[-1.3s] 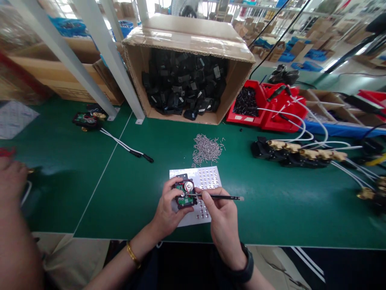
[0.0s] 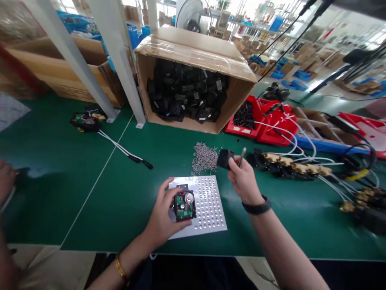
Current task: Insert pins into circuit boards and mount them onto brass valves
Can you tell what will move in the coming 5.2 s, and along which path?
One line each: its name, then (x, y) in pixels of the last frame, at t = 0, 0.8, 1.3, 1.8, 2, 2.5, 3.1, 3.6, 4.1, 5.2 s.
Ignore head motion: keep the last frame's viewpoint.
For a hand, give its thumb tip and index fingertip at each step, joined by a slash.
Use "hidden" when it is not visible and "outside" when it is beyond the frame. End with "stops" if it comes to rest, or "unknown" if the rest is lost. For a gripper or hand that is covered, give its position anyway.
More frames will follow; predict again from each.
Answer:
black tweezers: (241, 158) hidden hidden (211, 208) (209, 208) (207, 204) (203, 214) (204, 215) (201, 211) (209, 200)
brass valve with circuit board housing: (185, 205) (194, 221) (204, 221) (190, 202) (190, 204) (190, 202) (184, 211) (184, 211) (182, 208) (189, 198)
black plastic cover: (226, 160) (243, 211) (210, 221) (194, 206) (192, 207) (192, 204) (185, 216) (185, 216) (182, 212) (190, 201)
left hand: (190, 219)/(183, 191) (205, 241)/(193, 203) (206, 238)/(205, 198) (195, 231)/(186, 184) (189, 194)/(191, 184) (187, 188)/(190, 185) (181, 214)/(176, 189) (180, 211)/(176, 189) (175, 212)/(170, 188) (184, 203)/(180, 181)
right hand: (227, 156)/(228, 160) (247, 204)/(230, 192) (212, 221)/(206, 200) (195, 215)/(193, 202) (191, 216)/(191, 202) (191, 210)/(190, 197) (181, 234)/(189, 203) (181, 232)/(189, 204) (179, 228)/(186, 203) (191, 212)/(194, 192)

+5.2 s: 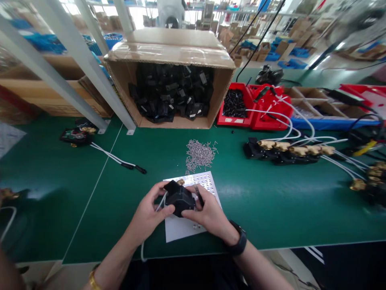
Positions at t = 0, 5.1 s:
black tweezers: (200, 197) (243, 174)
brass valve with circuit board housing: (179, 198) (208, 191)
black plastic cover: (180, 201) (208, 197)
left hand: (173, 204)/(170, 182) (186, 170)/(184, 172)
right hand: (182, 212)/(184, 191) (231, 175)/(230, 179)

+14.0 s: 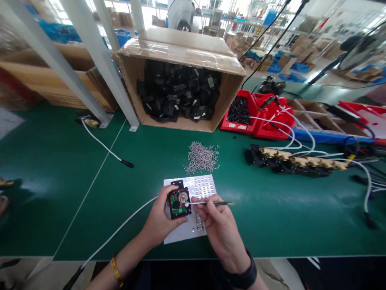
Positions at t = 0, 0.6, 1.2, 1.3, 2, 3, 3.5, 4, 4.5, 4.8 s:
black tweezers: (212, 203) (211, 204) (210, 204) (209, 203) (209, 203) (210, 202) (199, 196) (200, 200) (202, 205) (193, 192)
brass valve with circuit board housing: (180, 202) (180, 199) (180, 198) (180, 198) (180, 198) (179, 197) (180, 201) (180, 210) (178, 217) (178, 219)
small round metal pin: (187, 204) (179, 201) (177, 199) (177, 200) (177, 199) (177, 198) (177, 201) (177, 211) (175, 220) (176, 213)
left hand: (186, 217)/(177, 189) (187, 212)/(177, 186) (188, 211)/(177, 185) (188, 211)/(177, 184) (189, 211)/(176, 184) (187, 210)/(173, 188) (182, 216)/(177, 195) (169, 212)/(175, 193) (174, 206)/(180, 204) (179, 202)/(178, 206)
right hand: (209, 201)/(209, 204) (200, 200)/(200, 201) (198, 200)/(200, 200) (198, 200)/(200, 200) (198, 199)/(199, 200) (196, 204)/(195, 198) (194, 198)/(191, 187) unknown

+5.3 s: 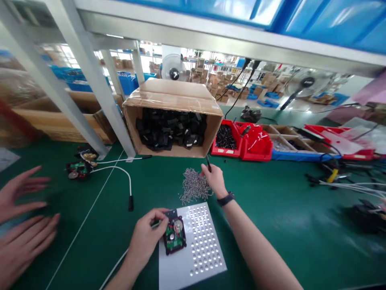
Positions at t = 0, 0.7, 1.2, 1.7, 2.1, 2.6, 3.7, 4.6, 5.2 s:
black tweezers: (209, 164) (224, 169) (275, 223) (188, 222) (174, 226) (168, 228) hidden hidden (194, 229)
brass valve with circuit board housing: (175, 234) (166, 236) (169, 243) (171, 251) (171, 251) (172, 248) (172, 241) (183, 241) (174, 233)
black plastic cover: hidden (209, 173) (252, 223) (252, 223) (252, 223) (252, 223) (251, 218) (185, 244) (176, 239)
small round metal pin: (172, 237) (163, 239) (166, 247) (167, 256) (169, 257) (170, 251) (170, 244) hidden hidden
left hand: (168, 216)/(165, 223) (158, 225)/(159, 226) (162, 230)/(159, 234) (165, 240)/(163, 242) (166, 238)/(165, 240) (167, 233)/(166, 233) (177, 257)/(171, 224) (191, 252)/(185, 217) (171, 222)/(172, 208)
right hand: (198, 166)/(197, 174) (217, 173)/(219, 169) (259, 223)/(257, 211) (181, 236)/(177, 235) (177, 231)/(177, 235) (175, 228)/(178, 231) (245, 220)/(259, 207) (188, 237)/(185, 215) (174, 250)/(176, 230)

